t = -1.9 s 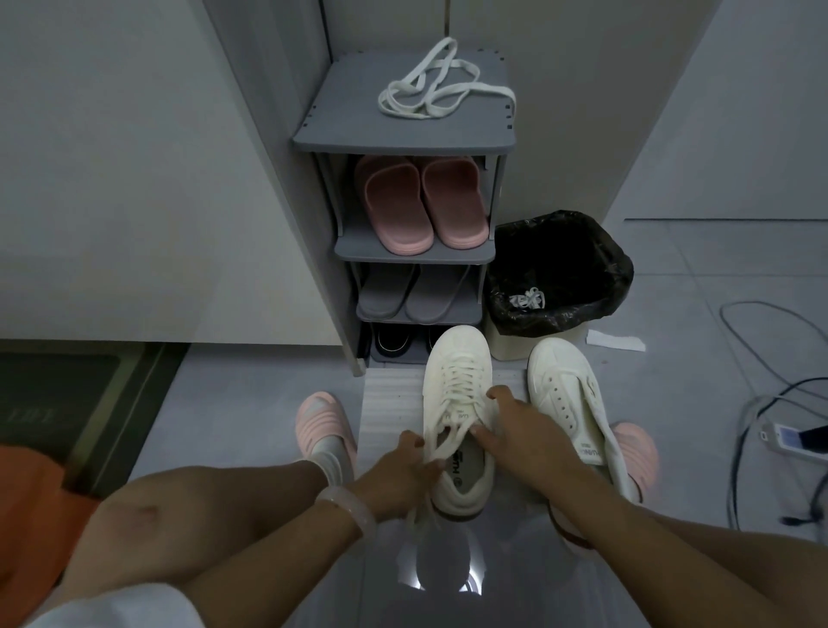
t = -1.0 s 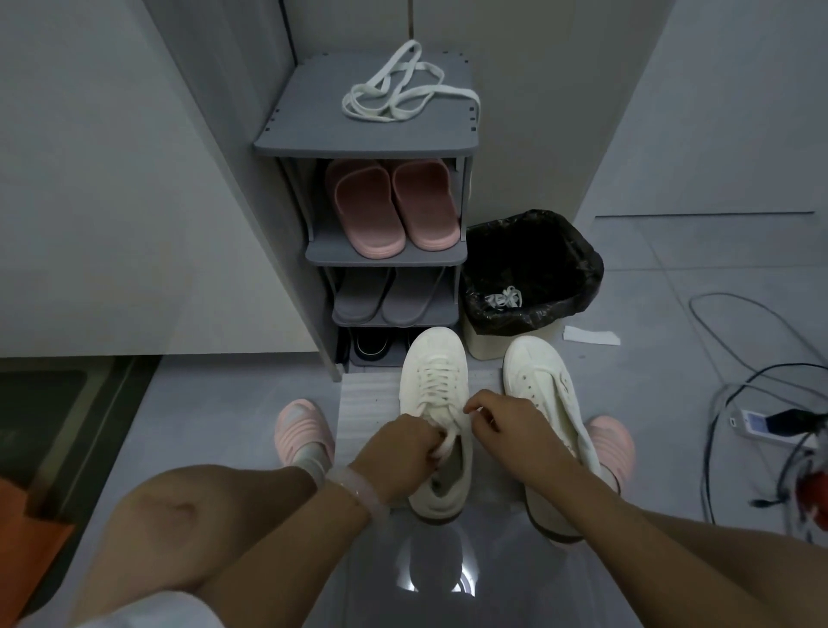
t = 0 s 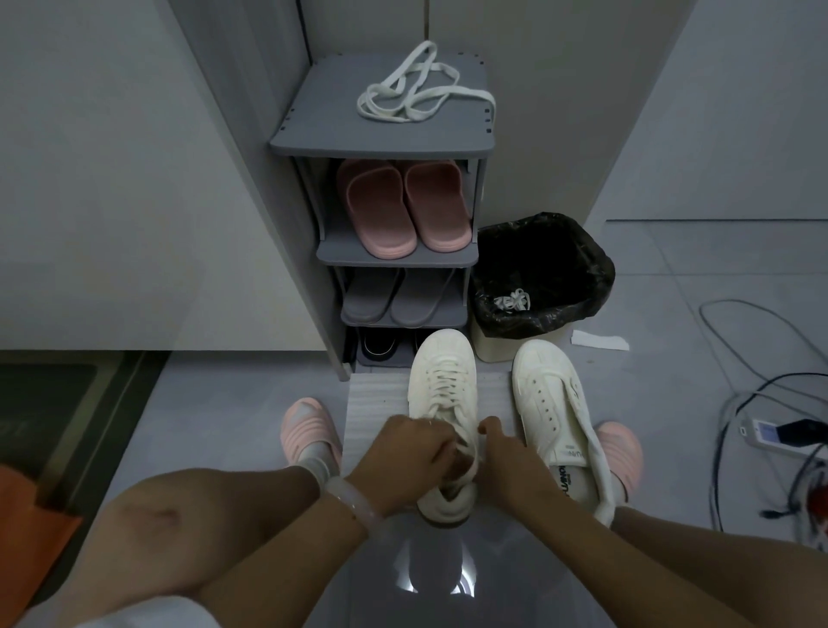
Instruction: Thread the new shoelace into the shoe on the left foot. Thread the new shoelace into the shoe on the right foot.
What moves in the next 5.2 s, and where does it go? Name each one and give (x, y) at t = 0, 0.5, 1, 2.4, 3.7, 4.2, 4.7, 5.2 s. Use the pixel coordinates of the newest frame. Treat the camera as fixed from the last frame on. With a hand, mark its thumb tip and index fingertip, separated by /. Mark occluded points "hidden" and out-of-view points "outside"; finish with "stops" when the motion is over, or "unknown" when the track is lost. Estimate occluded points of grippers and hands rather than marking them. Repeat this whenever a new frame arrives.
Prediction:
white sneaker: (444, 422) (438, 419) (381, 418) (377, 395) stops
white sneaker: (561, 430) (561, 430) (561, 439) hidden (489, 405) stops
white shoelace: (419, 88) (419, 88) (419, 88) (400, 89) (391, 256) (506, 275) (506, 293) (487, 386)
white shoelace: (448, 412) (371, 395) stops
left hand: (455, 432)/(448, 441) (412, 419)/(404, 398) (354, 426)/(351, 406) unknown
right hand: (461, 457)/(474, 425) (497, 403)/(485, 387) (581, 426)/(583, 419) (429, 113)/(424, 109) (432, 378)/(417, 407) (521, 298)/(497, 303) (763, 251)/(783, 263) (705, 275)/(737, 280)

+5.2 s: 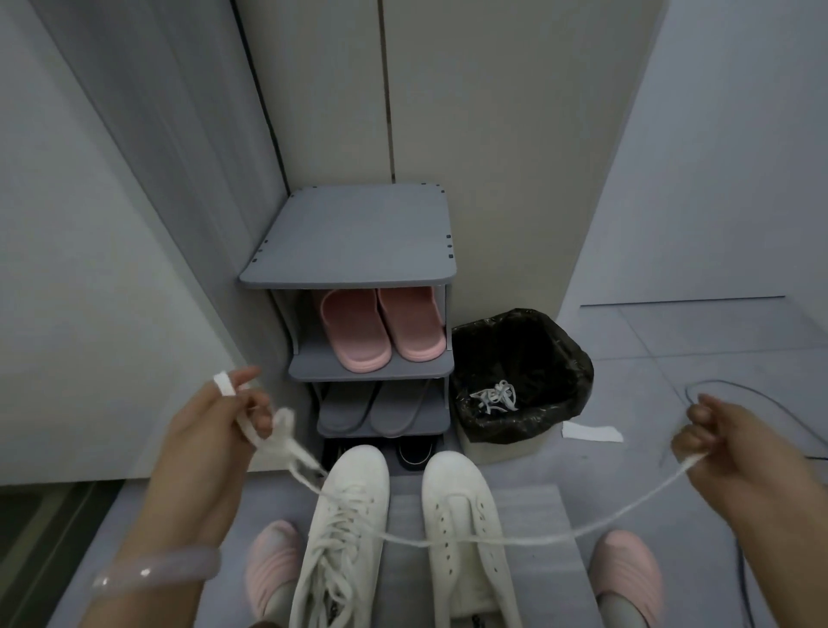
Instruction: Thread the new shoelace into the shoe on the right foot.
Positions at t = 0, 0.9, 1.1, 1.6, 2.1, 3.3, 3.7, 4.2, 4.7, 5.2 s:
white sneaker: (468, 553) (468, 553) (468, 553) (468, 553) (468, 553) (468, 553) (472, 574) (453, 575) (461, 587) (464, 583)
white shoelace: (466, 540) (410, 471) (441, 448) (448, 490) (444, 513) (515, 492) (410, 476) (400, 484) (435, 473) (515, 494)
left hand: (246, 385)/(261, 368) (398, 443)/(420, 455) (427, 460)/(448, 468) (420, 440)/(453, 467) (431, 459)/(441, 493) (359, 425)/(385, 407) (446, 515)/(449, 521) (439, 576)/(435, 567) (454, 595)/(444, 581) (461, 567)/(448, 560)
right hand: (678, 394)/(709, 401) (526, 467)/(503, 431) (475, 487)/(455, 478) (429, 508)/(433, 553) (426, 519)/(429, 558) (562, 421)/(542, 427) (477, 478)/(468, 480) (464, 472)/(447, 453) (455, 455)/(457, 463) (513, 449)/(508, 450)

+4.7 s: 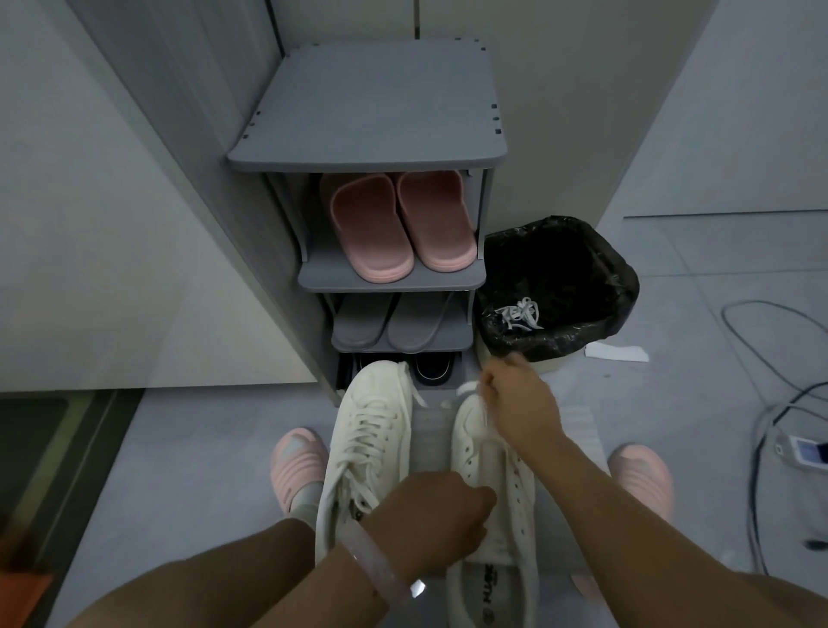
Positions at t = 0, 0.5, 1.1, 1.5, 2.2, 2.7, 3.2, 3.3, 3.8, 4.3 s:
white shoelace: (463, 391) (552, 414) (586, 413) (523, 429) (526, 423) (525, 434) (514, 433) (513, 432) (508, 432) (503, 434)
left hand: (483, 510)/(471, 496) (491, 484)/(477, 476) (433, 393)/(437, 409) (443, 428)/(448, 428) (449, 417)/(456, 418) (452, 423)/(462, 428) (453, 426)/(460, 430) (455, 426)/(459, 430) (473, 418)/(456, 423) (462, 439)/(461, 439)
right hand: (484, 373)/(485, 381) (551, 369)/(544, 369) (607, 425)/(600, 375) (542, 425)/(532, 432) (537, 410)/(519, 413) (535, 426)/(528, 431) (525, 423)/(519, 427) (519, 422)/(521, 425) (513, 419)/(519, 429) (516, 430)/(519, 455)

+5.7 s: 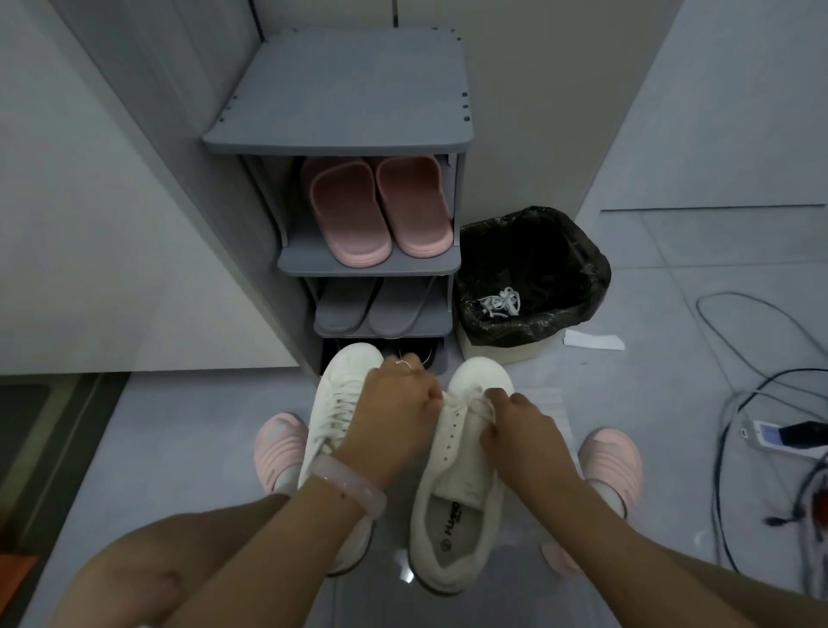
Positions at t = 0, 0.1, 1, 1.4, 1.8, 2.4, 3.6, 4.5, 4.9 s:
white shoelace: (463, 401) (469, 405) (457, 417) (441, 411) (457, 415) (467, 371) (470, 387) (469, 391) (472, 385)
left hand: (439, 388)/(439, 387) (456, 395)/(455, 394) (440, 427)/(454, 431) (421, 435)/(451, 419) (457, 408)/(442, 367) (462, 357)/(471, 372) (472, 355)/(485, 343) (474, 368)/(475, 373) (469, 363)/(470, 367)
right hand: (493, 415)/(489, 389) (485, 409)/(482, 374) (461, 417)/(458, 402) (448, 402)/(456, 398) (469, 404)/(467, 406) (474, 355)/(464, 355) (468, 381)/(450, 366) (476, 386)/(478, 394) (478, 362)/(470, 351)

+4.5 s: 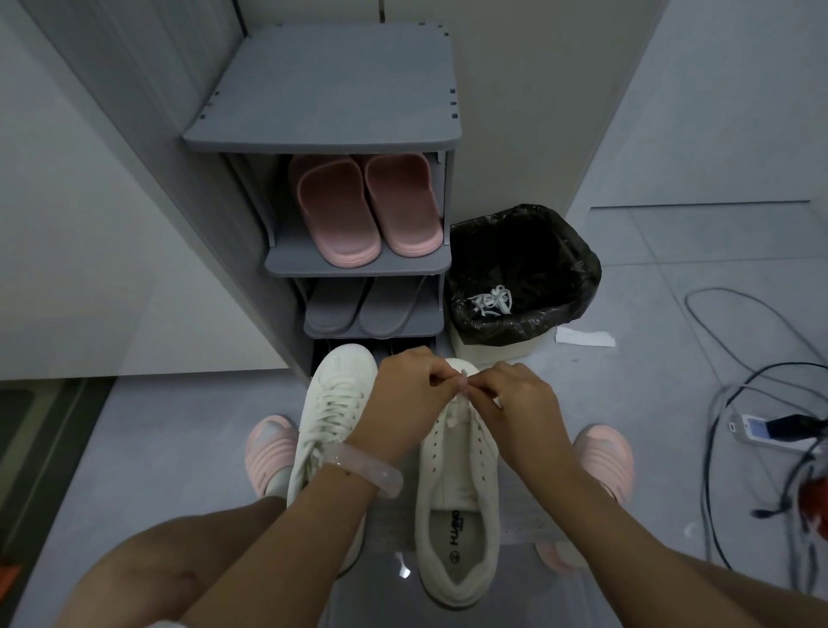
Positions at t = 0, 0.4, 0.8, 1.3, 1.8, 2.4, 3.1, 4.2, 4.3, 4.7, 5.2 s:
white shoelace: (461, 392) (463, 386) (465, 391) (464, 389) (468, 383) (468, 383) (472, 383) (501, 312) (483, 324) (429, 405) (624, 360)
left hand: (465, 369)/(466, 374) (460, 364)/(462, 367) (471, 375)/(471, 376) (466, 373)/(465, 378) (472, 382)/(477, 393) (469, 382)/(478, 394) (493, 499)/(501, 448) (487, 260)/(510, 276) (453, 252)/(471, 274) (476, 514)/(482, 459) (475, 490)/(487, 450)
right hand: (467, 387)/(470, 395) (469, 362)/(461, 352) (468, 365)/(463, 372) (463, 375)/(455, 379) (471, 361)/(461, 361) (460, 373)/(455, 378) (497, 321)/(481, 336) (433, 421)/(448, 435) (437, 421)/(451, 439) (494, 379)/(484, 404) unknown

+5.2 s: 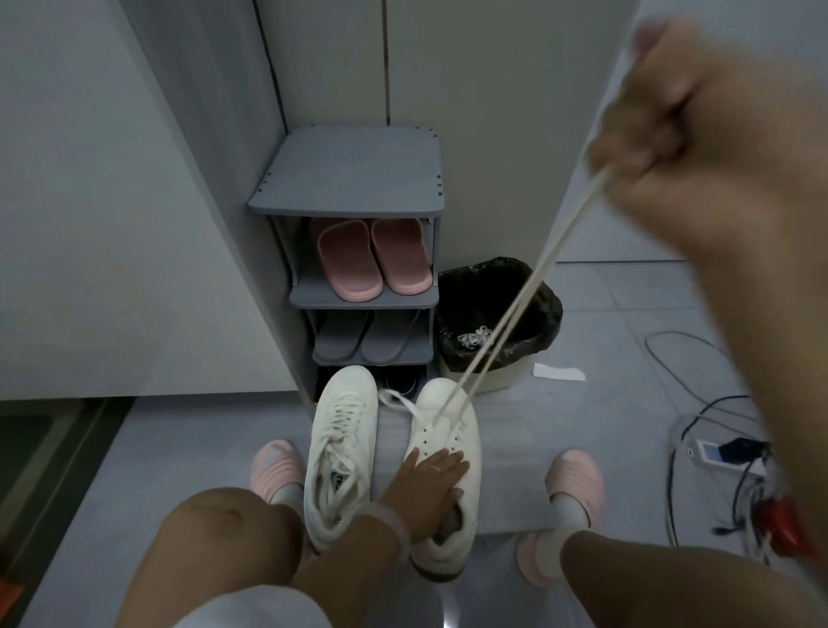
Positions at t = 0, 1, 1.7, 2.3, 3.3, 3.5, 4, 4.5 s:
white shoelace: (511, 317) (460, 393) (502, 344) (459, 456) (452, 456) (454, 455) (452, 456) (448, 448)
left hand: (457, 480)/(468, 450) (445, 396)/(456, 391) (445, 466)/(463, 435) (423, 403)/(430, 396) (435, 400)/(430, 405) (425, 402)/(424, 405) (420, 414)/(428, 416) (442, 435)/(435, 411)
right hand: (627, 115)/(657, 69) (441, 418)/(444, 429) (473, 346)/(463, 381) (454, 458)/(495, 474) (457, 401)/(455, 404) (466, 412)/(458, 409) (462, 421)/(468, 423) (448, 425)/(457, 432)

